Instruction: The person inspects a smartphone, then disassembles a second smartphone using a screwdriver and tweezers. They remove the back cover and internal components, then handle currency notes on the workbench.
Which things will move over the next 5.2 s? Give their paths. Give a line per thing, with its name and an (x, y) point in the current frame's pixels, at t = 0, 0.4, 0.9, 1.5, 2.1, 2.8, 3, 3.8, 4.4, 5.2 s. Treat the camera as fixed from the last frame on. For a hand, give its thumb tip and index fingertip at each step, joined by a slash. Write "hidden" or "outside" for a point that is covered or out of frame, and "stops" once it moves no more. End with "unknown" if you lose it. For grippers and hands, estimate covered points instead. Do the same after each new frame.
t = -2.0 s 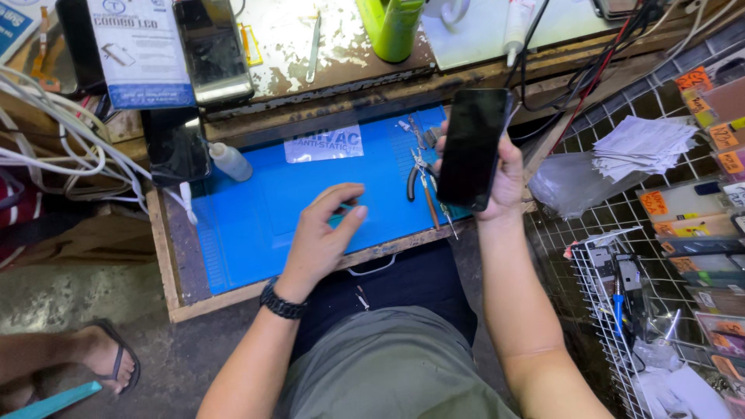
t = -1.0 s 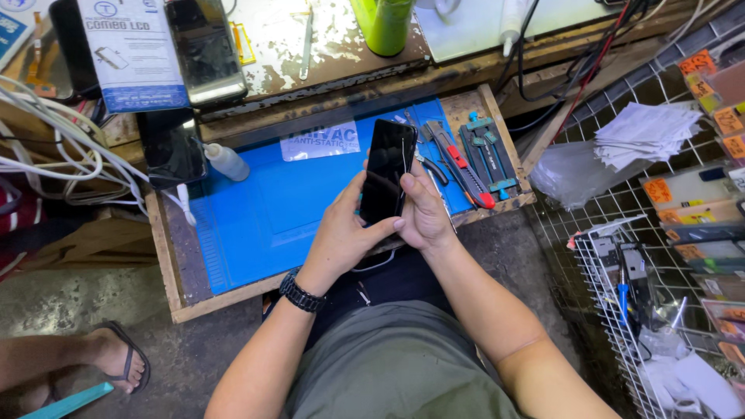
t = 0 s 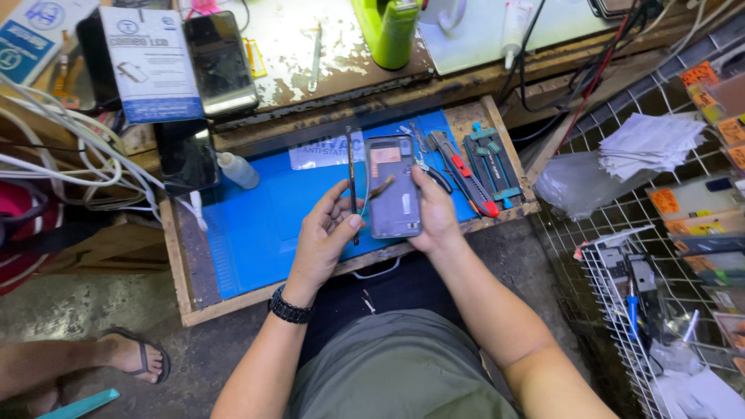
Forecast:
black smartphone body: (353, 186) (316, 192) (335, 203) (333, 238) (334, 222) stops
black phone back cover: (392, 186) (480, 143) (465, 144) stops
thin white antenna cable: (367, 186) (285, 172) (311, 176) (333, 192) (353, 207) (350, 211) stops
left hand: (359, 216)/(355, 183) (299, 221)/(336, 192) (312, 219)/(347, 209) (337, 258)/(339, 256) (318, 235)/(316, 225) stops
right hand: (419, 169)/(392, 166) (490, 132)/(495, 112) (472, 136)/(477, 116) (351, 226)/(341, 211) (372, 215)/(371, 206) (375, 215)/(370, 204) (371, 214)/(368, 204) (374, 212)/(368, 204) (375, 211)/(372, 203) (374, 208)/(375, 201)

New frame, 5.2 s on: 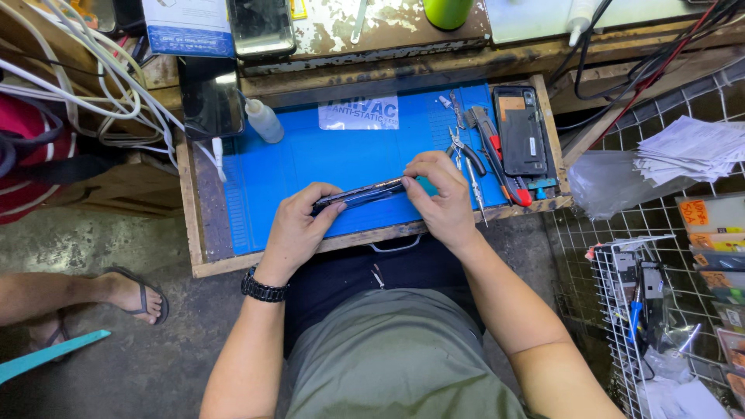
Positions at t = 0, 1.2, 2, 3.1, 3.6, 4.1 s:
thin white antenna cable: (383, 183) (386, 181) (412, 121) (413, 111) (413, 115) hidden
right hand: (406, 181)/(408, 173) (408, 180)/(409, 175) (429, 117)/(432, 122) (429, 107)/(430, 111) (425, 110)/(424, 110) (411, 125)/(412, 124)

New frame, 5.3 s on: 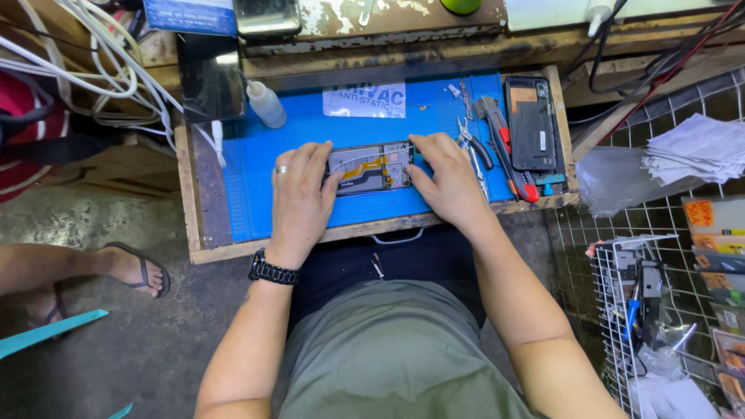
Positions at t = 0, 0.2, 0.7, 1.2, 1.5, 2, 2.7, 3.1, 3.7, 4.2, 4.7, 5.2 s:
brown-handled pry tool: hidden hidden hidden (466, 171) (466, 171) (466, 171) (466, 171) (467, 175) (468, 180) (441, 194) (431, 203) (439, 192)
left hand: (339, 177)/(329, 143) (339, 176)/(331, 143) (358, 197)/(343, 154) (351, 191)/(333, 147) (329, 197)/(311, 148) (334, 201)/(311, 147) (334, 202)/(313, 150) (333, 201)/(314, 148) (334, 202)/(315, 150) (333, 200)/(314, 148) (333, 200)/(313, 148) (337, 203)/(322, 152)
right hand: (410, 170)/(413, 137) (407, 170)/(409, 139) (401, 193)/(401, 175) (394, 188)/(396, 174) (395, 186)/(396, 171) (437, 167)/(440, 154) (470, 179)/(478, 165) (458, 183)/(464, 164) (458, 189)/(461, 168) (425, 192)/(427, 183) (418, 198)/(422, 189) (427, 189)/(429, 176)

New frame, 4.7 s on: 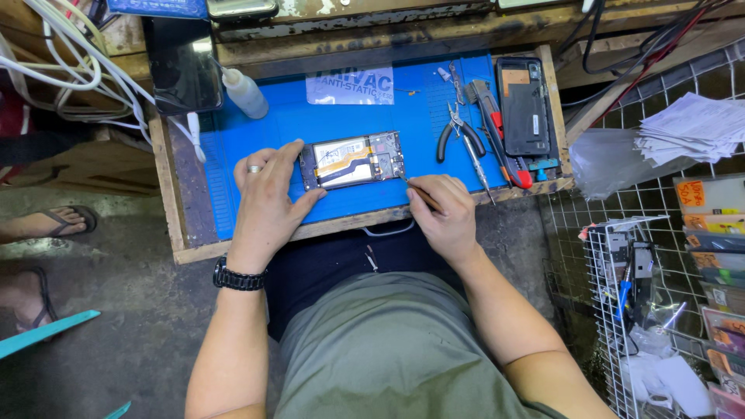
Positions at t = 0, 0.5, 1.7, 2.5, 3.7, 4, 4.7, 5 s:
black smartphone body: (353, 161) (354, 162) (373, 192) (370, 202) (367, 198) (365, 202) (383, 185) (383, 188)
brown-handled pry tool: (424, 197) (432, 185) (411, 173) (408, 175) (397, 170) (393, 170) (417, 152) (416, 152)
left hand: (322, 196)/(299, 142) (326, 199)/(308, 147) (373, 234)/(339, 171) (369, 214)/(336, 158) (345, 182)/(327, 148) (341, 188)/(328, 154) (352, 225)/(325, 168) (349, 226)/(332, 159)
right hand: (410, 192)/(413, 182) (419, 182)/(420, 168) (401, 169)/(395, 152) (395, 175)/(394, 159) (382, 165)/(379, 150) (384, 202)/(383, 175) (432, 206)/(412, 165) (437, 205)/(412, 163)

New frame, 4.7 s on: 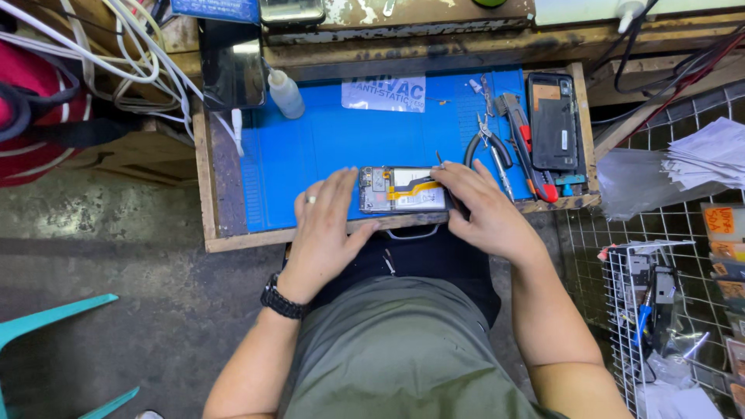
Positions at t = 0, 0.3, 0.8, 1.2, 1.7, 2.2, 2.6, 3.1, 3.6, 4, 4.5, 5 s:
brown-handled pry tool: (441, 161) (439, 161) (409, 187) (387, 209) (384, 208) (378, 204) stops
right hand: (452, 214)/(435, 173) (456, 213)/(435, 171) (409, 204)/(408, 186) (379, 212)/(382, 204) (379, 212)/(380, 204) (380, 216)/(376, 205) (380, 219)/(374, 206) (381, 218)/(375, 207) (381, 218)/(374, 207) (381, 218)/(374, 207) (381, 215)/(374, 205) (379, 212)/(376, 204)

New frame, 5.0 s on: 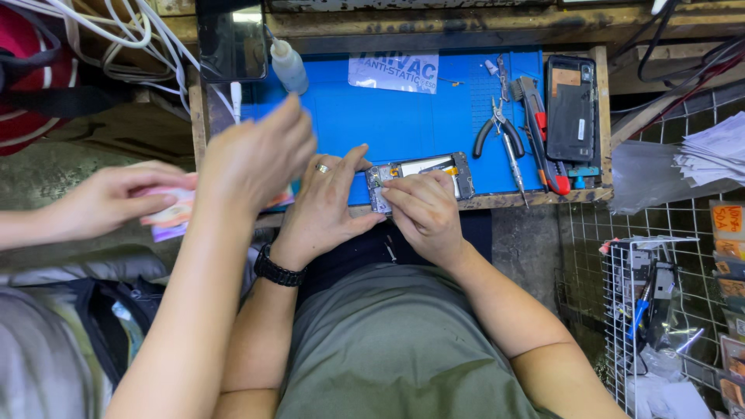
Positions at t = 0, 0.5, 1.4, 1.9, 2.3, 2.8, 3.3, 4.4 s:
black smartphone body: (420, 180) (421, 179) (420, 183) (420, 181) (413, 176) (412, 162) (406, 163) (406, 163)
brown-handled pry tool: (387, 191) (387, 190) (444, 126) (475, 92) (472, 102) (474, 94) (458, 122) (465, 95)
left hand: (378, 218)/(363, 145) (379, 216)/(361, 147) (377, 218)/(363, 146) (376, 216)/(364, 145) (369, 204)/(363, 138) (370, 192)/(359, 142) (358, 202)/(347, 156) (321, 188)/(314, 178)
right hand: (388, 201)/(385, 193) (389, 200)/(384, 192) (471, 132)/(462, 115) (478, 142)/(469, 119) (475, 151)/(472, 130) (480, 123)/(464, 102) (473, 115)/(463, 109) (471, 112)/(473, 93)

